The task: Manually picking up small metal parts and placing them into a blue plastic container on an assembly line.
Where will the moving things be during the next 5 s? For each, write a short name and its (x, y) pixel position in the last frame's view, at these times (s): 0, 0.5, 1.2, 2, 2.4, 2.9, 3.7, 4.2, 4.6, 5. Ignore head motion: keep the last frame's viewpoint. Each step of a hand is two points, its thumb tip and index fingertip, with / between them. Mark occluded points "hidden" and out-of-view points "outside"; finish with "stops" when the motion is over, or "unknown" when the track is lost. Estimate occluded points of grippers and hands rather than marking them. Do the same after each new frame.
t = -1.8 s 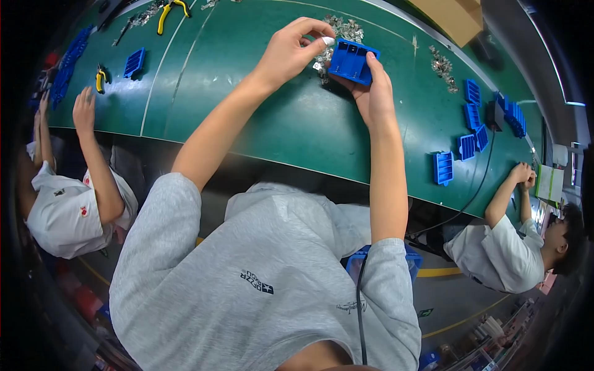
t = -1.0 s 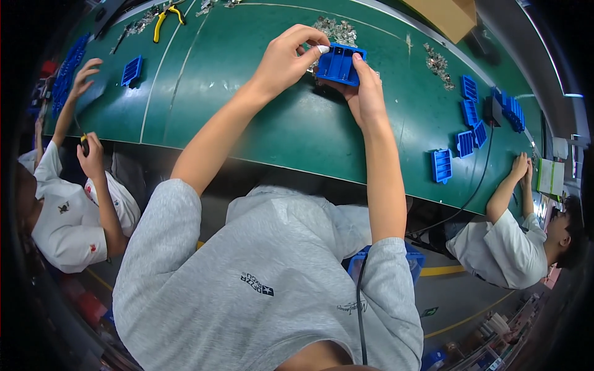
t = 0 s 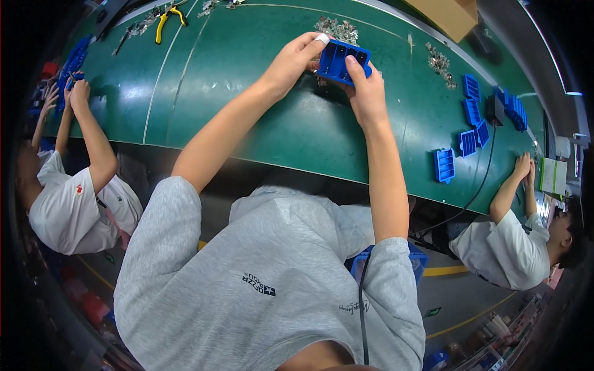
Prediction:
blue plastic battery holder: (343, 62) (339, 59) (170, 60) (172, 43) stops
blue plastic battery holder: (445, 165) (445, 165) (445, 165) (438, 151) (445, 155) (338, 52) (341, 59) (332, 62) (324, 67) (317, 59)
left hand: (326, 40)/(335, 42) (328, 42)/(340, 44) (161, 51)/(160, 50) (317, 56)/(318, 51) (320, 67)/(321, 62) (315, 47)/(317, 45) (310, 55)/(317, 52) (304, 42)/(309, 39) (309, 47)/(315, 42) (299, 39)/(304, 33)
right hand: (354, 55)/(339, 54) (338, 61)/(341, 47) (443, 157)/(463, 153) (436, 141)/(461, 150) (451, 145)/(445, 143) (346, 38)/(330, 40) (339, 48)/(335, 48) (336, 49)/(332, 55) (333, 53)/(341, 51) (327, 55)/(322, 56)

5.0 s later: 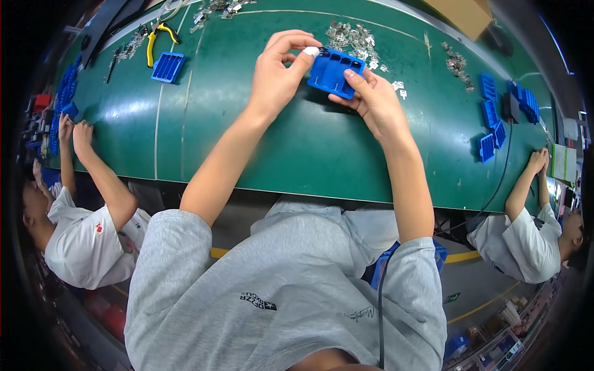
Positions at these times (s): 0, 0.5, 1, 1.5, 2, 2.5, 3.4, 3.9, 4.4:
blue plastic battery holder: (335, 73) (327, 83) (330, 79) (329, 77) (332, 86) (333, 89) (348, 69) (342, 70) (331, 80)
small metal contact plate: (323, 52) (338, 68) hidden hidden hidden hidden hidden hidden hidden
small metal contact plate: hidden hidden hidden hidden hidden hidden (217, 15) (310, 44) (322, 59)
left hand: (316, 53)/(319, 46) (328, 67)/(334, 60) (324, 66)/(327, 60) (323, 65)/(325, 57) (337, 72)/(339, 60) (338, 77)/(344, 64) (216, 13)/(212, 15) (303, 46)/(305, 43) (313, 62)/(318, 53)
right hand: (348, 71)/(340, 68) (337, 77)/(328, 75) (337, 78)/(329, 70) (332, 80)/(330, 67) (348, 70)/(338, 69) (351, 71)/(339, 72) (366, 57)/(348, 54) (354, 63)/(342, 64) (339, 72)/(333, 73)

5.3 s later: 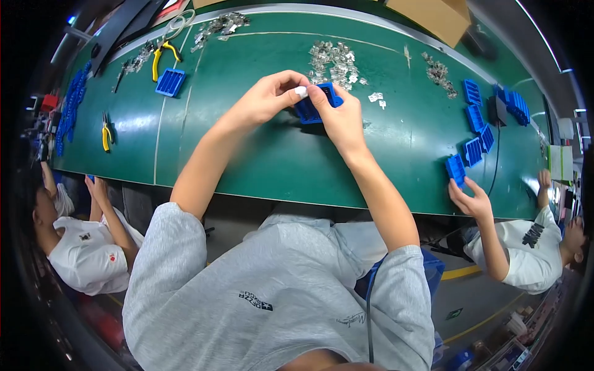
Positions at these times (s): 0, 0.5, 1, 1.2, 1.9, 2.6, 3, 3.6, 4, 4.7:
blue plastic battery holder: (316, 103) (337, 86) (371, 114) (395, 99) (321, 130) (462, 104) (454, 97) (441, 91) (369, 82) (341, 89)
small metal contact plate: hidden hidden hidden hidden hidden hidden (340, 153) (319, 197) (318, 92) (324, 83)
left hand: (308, 89)/(311, 87) (259, 43)/(269, 37) (412, 69)/(418, 65) (423, 70)/(428, 65) (354, 90)/(376, 83) (358, 108)/(368, 97) (325, 173)/(339, 154) (306, 200)/(315, 195) (312, 97)/(317, 90) (315, 88)/(322, 78)
right hand: (312, 87)/(315, 95) (346, 67)/(326, 78) (388, 91)/(348, 90) (409, 76)/(370, 74) (343, 110)/(298, 106) (468, 97)/(455, 89) (462, 90)/(448, 82) (454, 78)/(437, 71) (383, 63)/(357, 68) (359, 69)/(338, 74)

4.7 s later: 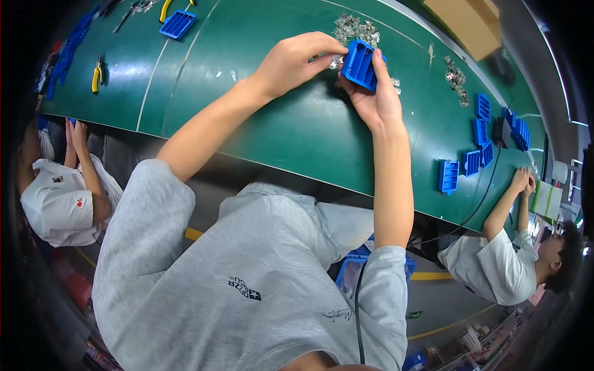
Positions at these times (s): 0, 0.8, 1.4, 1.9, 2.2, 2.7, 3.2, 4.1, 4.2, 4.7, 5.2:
blue plastic battery holder: (361, 64) (350, 65) (346, 64) (348, 62) (350, 60) (328, 32) (155, 54) (155, 54) (155, 54) hidden hidden
blue plastic battery holder: (448, 176) (448, 176) (448, 176) (448, 176) (448, 176) (448, 176) (425, 132) (350, 42) (371, 42) (377, 55) (360, 57)
small metal contact plate: (344, 55) (337, 44) hidden hidden hidden hidden hidden hidden hidden hidden hidden
left hand: (333, 57)/(344, 49) (330, 46)/(336, 37) (332, 42)/(337, 37) (336, 37)/(347, 47) (337, 38)/(351, 42) (314, 14)/(321, 16) (187, 10)/(204, 7) (332, 34)/(341, 15) (330, 31)/(336, 10) (326, 50)/(329, 43) (335, 43)/(337, 38)
right hand: (383, 50)/(358, 51) (366, 55)/(347, 54) (361, 54)/(343, 52) (360, 56)/(353, 46) (352, 61)/(355, 47) (377, 59)/(368, 46) (462, 136)/(473, 131) (354, 31)/(344, 32) (378, 33)/(369, 32) (394, 51)/(370, 42) (375, 49)/(357, 45)

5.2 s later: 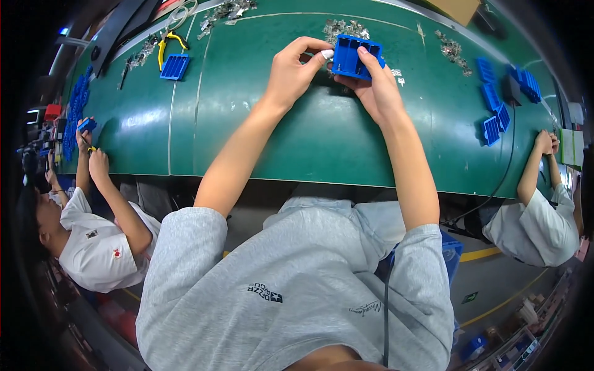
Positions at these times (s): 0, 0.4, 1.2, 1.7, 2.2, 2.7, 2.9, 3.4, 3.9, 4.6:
blue plastic battery holder: (356, 58) (356, 57) (327, 69) (329, 68) (328, 70) (335, 76) (339, 78) (341, 69) (351, 61) (345, 61)
small metal contact plate: hidden hidden hidden hidden hidden hidden hidden (227, 24) (301, 37) (309, 54)
left hand: (328, 53)/(329, 47) (325, 52)/(328, 50) (325, 51)/(326, 45) (324, 50)/(324, 42) (322, 53)/(323, 44) (336, 60)/(339, 53) (338, 60)/(342, 54) (225, 25)/(222, 23) (293, 41)/(298, 37) (304, 49)/(309, 49)
right hand: (366, 48)/(349, 47) (362, 49)/(348, 46) (348, 54)/(320, 57) (353, 52)/(321, 59) (351, 55)/(323, 60) (349, 55)/(334, 61) (354, 56)/(337, 63) (361, 47)/(331, 57) (366, 47)/(341, 48) (359, 49)/(342, 50)

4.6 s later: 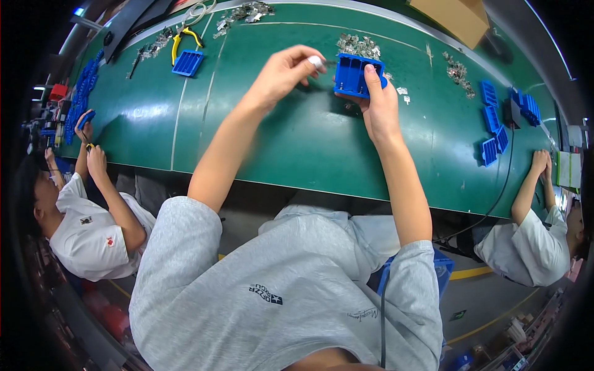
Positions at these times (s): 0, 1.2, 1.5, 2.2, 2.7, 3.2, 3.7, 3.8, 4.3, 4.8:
blue plastic battery holder: (358, 76) (341, 83) (343, 92) (355, 74) (415, 78) (420, 75) (474, 96) (467, 90) (460, 85) (459, 84)
left hand: (319, 60)/(323, 60) (326, 68)/(330, 60) (336, 74)/(337, 68) (340, 59)/(339, 53) (441, 64)/(446, 58) (440, 70)/(442, 64) (382, 53)/(383, 48) (369, 63)/(373, 58) (390, 113)/(401, 102) (391, 112)/(401, 103)
right hand: (372, 65)/(355, 64) (349, 74)/(340, 71) (345, 76)/(343, 80) (359, 64)/(361, 68) (440, 68)/(410, 66) (449, 71)/(411, 58) (485, 101)/(473, 85) (480, 95)/(467, 80) (474, 92)/(461, 77) (473, 92)/(459, 77)

